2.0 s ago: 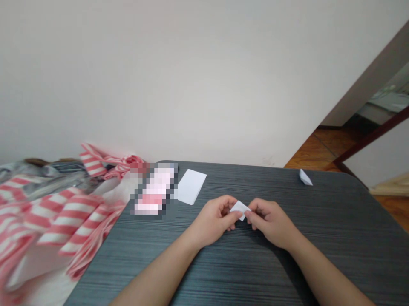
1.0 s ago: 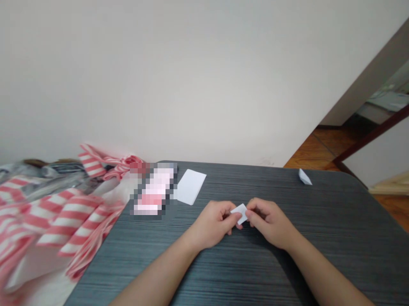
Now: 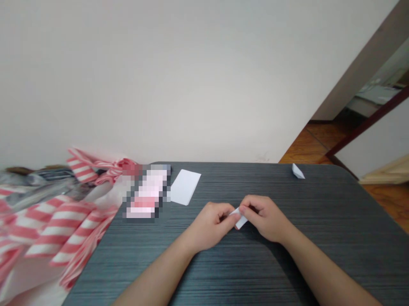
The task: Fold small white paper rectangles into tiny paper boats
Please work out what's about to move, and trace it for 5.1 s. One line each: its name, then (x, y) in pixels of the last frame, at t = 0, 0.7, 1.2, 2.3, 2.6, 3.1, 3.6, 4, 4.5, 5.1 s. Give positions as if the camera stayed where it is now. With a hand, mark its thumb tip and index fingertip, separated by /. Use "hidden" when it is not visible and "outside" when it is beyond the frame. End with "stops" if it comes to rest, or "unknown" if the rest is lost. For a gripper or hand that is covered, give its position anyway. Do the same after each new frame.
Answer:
small folded white paper: (240, 218) (236, 212) (236, 208) (236, 210) (236, 212) (234, 218) (235, 211) (235, 213) (239, 213) (239, 213)
left hand: (240, 216)/(236, 230) (237, 207)/(236, 224) (237, 207)/(237, 217) (236, 206)/(237, 220) (235, 207)/(235, 222) (235, 207)/(232, 223) (233, 205)/(234, 220) (234, 205)/(232, 222) (236, 208)/(235, 225) (238, 211)/(238, 223)
right hand: (241, 208)/(244, 218) (241, 208)/(246, 219) (242, 209)/(247, 220) (241, 212)/(247, 224) (240, 213)/(246, 226) (239, 218)/(245, 230) (240, 215)/(239, 213) (240, 217)/(238, 215) (242, 208)/(242, 214) (242, 208)/(242, 209)

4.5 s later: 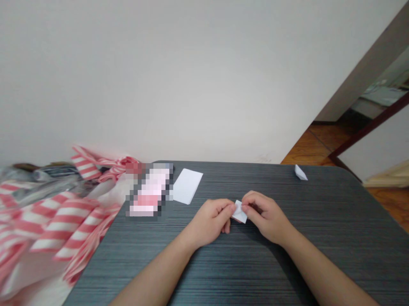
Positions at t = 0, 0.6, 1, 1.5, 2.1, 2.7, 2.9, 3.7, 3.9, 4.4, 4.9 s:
right hand: (243, 207)/(243, 213) (243, 207)/(243, 208) (241, 207)/(240, 211) (242, 212)/(240, 213) (244, 209)/(245, 219) (243, 208)/(246, 219) (245, 206)/(249, 217) (242, 209)/(248, 220) (241, 212)/(245, 223) stops

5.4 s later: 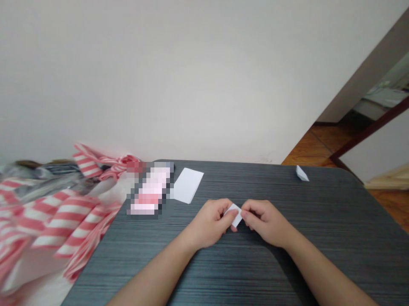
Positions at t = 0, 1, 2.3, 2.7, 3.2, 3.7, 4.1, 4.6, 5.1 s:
small folded white paper: (236, 215) (241, 208) (240, 218) (238, 211) (237, 212) (236, 213) (235, 213) (237, 207) (237, 207)
right hand: (242, 213)/(245, 225) (247, 207)/(251, 218) (245, 211)/(237, 210) (244, 210)/(244, 215) (242, 213)/(237, 206) (241, 214)/(235, 205) (239, 219)/(236, 217) (244, 210)/(242, 214) (242, 209)/(240, 207)

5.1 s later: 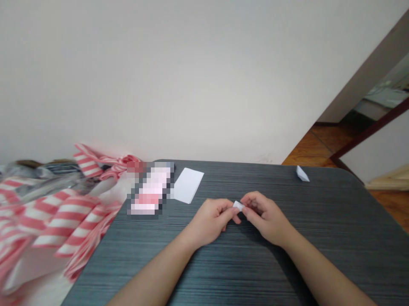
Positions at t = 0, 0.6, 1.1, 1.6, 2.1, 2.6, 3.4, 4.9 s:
right hand: (243, 209)/(240, 206) (243, 210)/(245, 221) (241, 213)/(242, 221) (241, 212)/(247, 222) (241, 211)/(246, 222) (244, 208)/(249, 218) (242, 212)/(245, 221) (246, 206)/(250, 215)

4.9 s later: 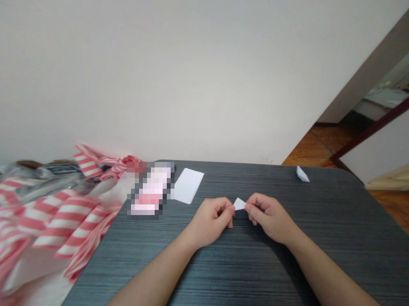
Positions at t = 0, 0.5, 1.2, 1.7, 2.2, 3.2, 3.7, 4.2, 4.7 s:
left hand: (234, 209)/(233, 224) (237, 210)/(235, 228) (238, 208)/(239, 206) (238, 209)/(240, 217) (242, 219)/(239, 218) (240, 210)/(240, 201) (240, 212)/(239, 204) (239, 210)/(237, 223) (239, 212)/(236, 224)
right hand: (246, 206)/(249, 215) (244, 210)/(247, 219) (244, 211)/(249, 221) (240, 213)/(242, 214) (240, 215)/(242, 215) (243, 212)/(239, 215) (241, 211)/(243, 218) (241, 210)/(244, 220) (242, 209)/(246, 220)

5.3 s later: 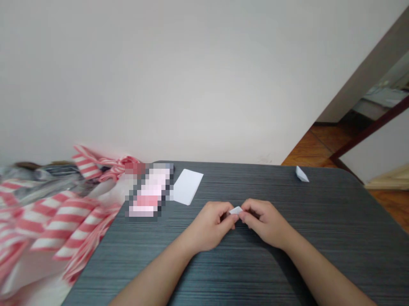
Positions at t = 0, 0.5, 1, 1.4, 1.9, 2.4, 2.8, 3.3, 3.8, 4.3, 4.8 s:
small folded white paper: (236, 212) (237, 216) (237, 219) (236, 221) (237, 219) (236, 220) (238, 217) (238, 209) (237, 205) stops
left hand: (237, 217)/(234, 229) (238, 212)/(238, 223) (237, 214)/(237, 227) (237, 213)/(235, 226) (237, 210)/(235, 222) (237, 211)/(237, 224) (236, 209)/(235, 223) (232, 202)/(234, 211) (229, 198)/(230, 205) (232, 201)/(234, 202) (232, 202)/(235, 211)
right hand: (240, 213)/(244, 223) (240, 217)/(247, 230) (239, 219)/(248, 230) (238, 221)/(249, 231) (240, 217)/(246, 229) (239, 215)/(243, 224) (241, 213)/(242, 221) (245, 208)/(246, 215) stops

